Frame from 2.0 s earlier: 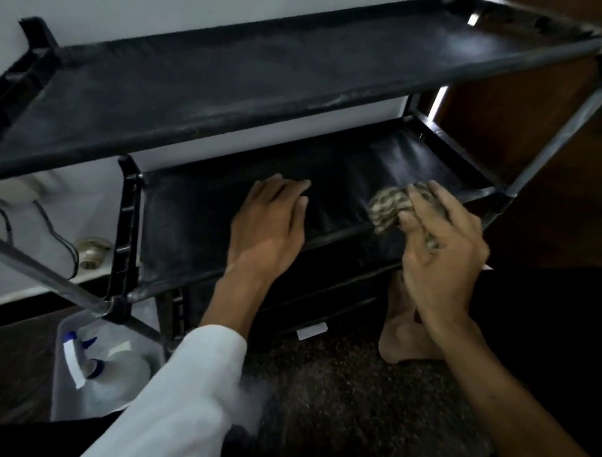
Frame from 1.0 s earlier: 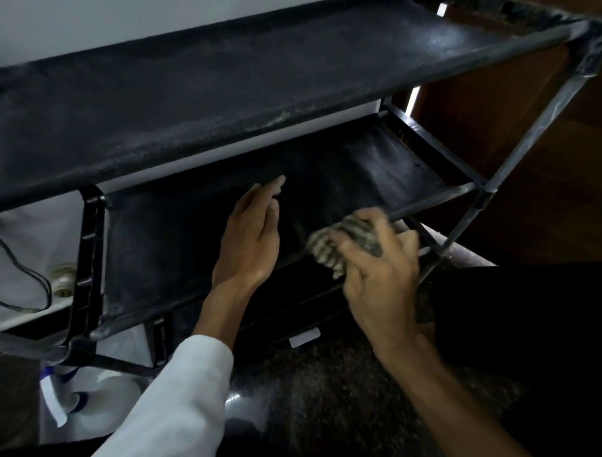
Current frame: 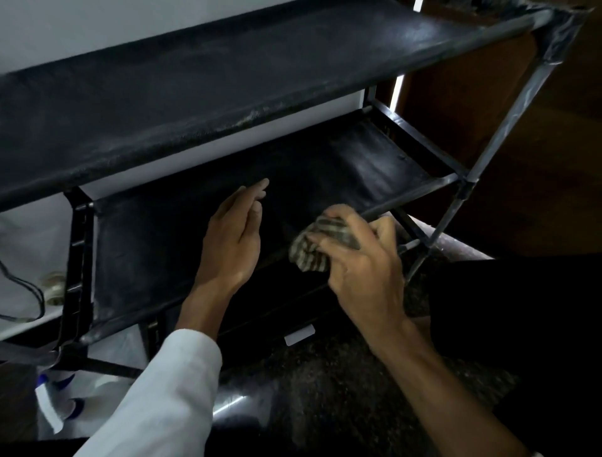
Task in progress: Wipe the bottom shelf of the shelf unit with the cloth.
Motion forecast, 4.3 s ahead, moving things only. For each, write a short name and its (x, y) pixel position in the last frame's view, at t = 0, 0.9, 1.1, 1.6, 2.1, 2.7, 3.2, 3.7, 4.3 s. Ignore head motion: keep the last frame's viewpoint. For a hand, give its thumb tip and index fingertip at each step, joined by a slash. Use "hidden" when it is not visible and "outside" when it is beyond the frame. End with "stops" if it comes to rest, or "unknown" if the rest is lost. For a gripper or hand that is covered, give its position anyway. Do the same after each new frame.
checkered cloth: (320, 242) (340, 231) (412, 182) (378, 215) (332, 240) (345, 232) (416, 192) (310, 301) (171, 365)
left hand: (251, 200)/(265, 178) (305, 190)/(306, 168) (304, 187)/(309, 167) (298, 191)/(309, 172) (297, 198)/(311, 171) (300, 187)/(311, 169) (318, 186)/(313, 170) (257, 331)/(263, 317) (184, 384)/(170, 345)
right hand: (334, 241)/(314, 238) (356, 221)/(345, 201) (421, 178)/(429, 155) (402, 217)/(388, 188) (366, 239)/(348, 210) (375, 233)/(360, 205) (434, 195)/(429, 168) (320, 294)/(313, 277) (182, 352)/(166, 334)

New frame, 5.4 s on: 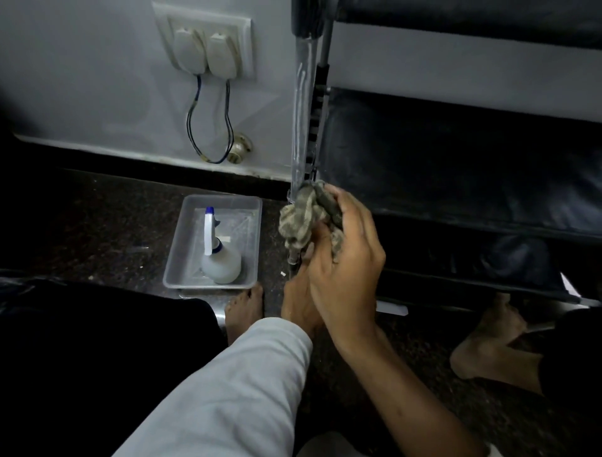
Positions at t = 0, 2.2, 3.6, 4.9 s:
checkered cloth: (309, 221) (381, 280) (334, 261) (445, 274)
left hand: (315, 269)/(301, 280) (329, 287)/(324, 242) (315, 288)/(306, 240) (381, 267)/(387, 247)
right hand: (327, 220)/(340, 193) (384, 276)/(392, 262) (344, 263)/(346, 261) (462, 269)/(469, 261)

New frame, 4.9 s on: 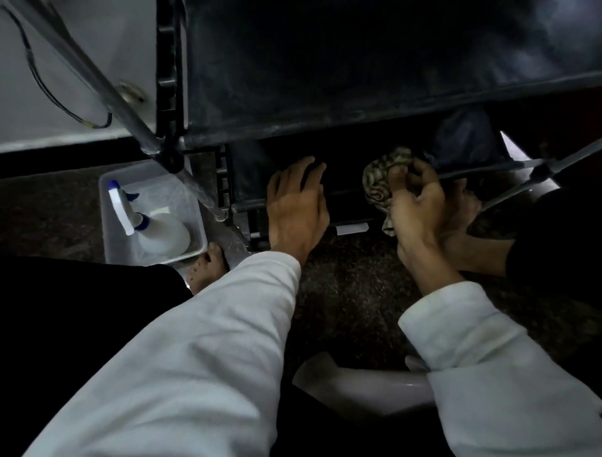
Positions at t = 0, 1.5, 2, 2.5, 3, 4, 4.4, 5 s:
checkered cloth: (384, 179) (359, 182) (329, 183) (362, 182) (391, 177) (465, 158) (417, 173) (450, 173)
left hand: (316, 192)/(319, 168) (317, 194)/(310, 154) (301, 216)/(305, 157) (304, 213)/(303, 155) (303, 211)/(304, 152) (393, 209)/(387, 157) (388, 221)/(384, 159) (381, 221)/(383, 157)
right hand: (397, 168)/(405, 157) (359, 207)/(359, 167) (343, 206)/(323, 183) (366, 202)/(353, 187) (397, 197)/(381, 178) (466, 165)/(500, 133) (417, 182)/(439, 161) (450, 187)/(470, 166)

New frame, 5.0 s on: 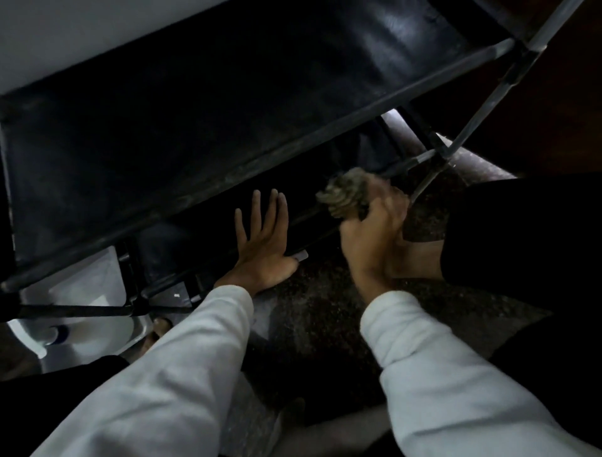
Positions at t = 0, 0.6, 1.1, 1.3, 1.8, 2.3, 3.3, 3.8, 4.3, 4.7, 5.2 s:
checkered cloth: (346, 193) (374, 174) (340, 199) (360, 190) (367, 188) (420, 166) (322, 205) (209, 259) (156, 280) (281, 216) (339, 229)
left hand: (300, 256)/(281, 194) (308, 252)/(280, 193) (319, 258)/(314, 191) (321, 260)/(317, 188) (314, 264)/(319, 189) (319, 260)/(319, 190) (197, 304)/(166, 268) (187, 309)/(141, 267) (182, 301)/(103, 278) (184, 320)/(129, 270) (218, 357)/(199, 319)
right hand: (350, 207)/(363, 181) (378, 186)/(392, 161) (348, 215)/(363, 188) (367, 203)/(376, 176) (372, 202)/(381, 176) (424, 178)/(432, 158) (324, 210)/(328, 200) (211, 275)/(220, 243) (160, 292)/(164, 255) (281, 223)/(297, 203) (335, 237)/(343, 238)

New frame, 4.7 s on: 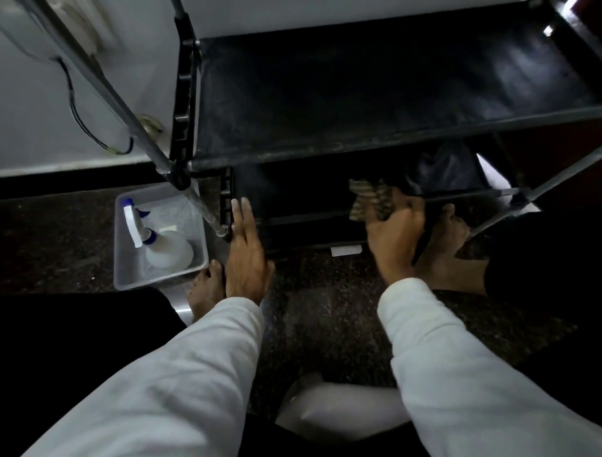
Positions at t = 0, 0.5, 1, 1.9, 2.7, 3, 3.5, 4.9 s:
checkered cloth: (371, 200) (415, 229) (300, 249) (326, 243) (332, 243) (390, 237) (365, 236) (410, 227)
left hand: (261, 258)/(242, 199) (277, 300)/(272, 262) (266, 283)/(258, 245) (280, 274)/(262, 244) (290, 275)/(261, 244) (297, 278)/(262, 245) (299, 277)/(264, 245) (351, 255)/(367, 234)
right hand: (370, 205)/(388, 194) (410, 234)/(414, 239) (297, 255)/(313, 238) (321, 250)/(332, 238) (328, 246)/(339, 237) (394, 236)/(398, 242) (363, 239)/(370, 234) (404, 235)/(423, 226)

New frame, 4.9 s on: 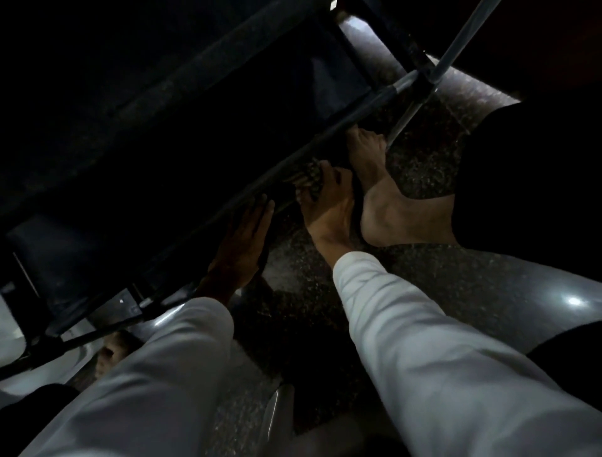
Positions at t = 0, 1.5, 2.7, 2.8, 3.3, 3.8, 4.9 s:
checkered cloth: (309, 177) (287, 195) (337, 166) (326, 173) (302, 195) (279, 210) (305, 184)
left hand: (257, 248)/(268, 207) (255, 247)/(256, 204) (257, 258)/(258, 203) (258, 258)/(259, 203) (266, 253)/(257, 201) (268, 254)/(257, 206) (289, 237)/(262, 200)
right hand: (307, 192)/(325, 167) (296, 205)/(303, 175) (328, 149)/(340, 139) (314, 165)/(323, 155) (308, 202)/(315, 182) (295, 232)/(294, 192) (310, 188)/(316, 168)

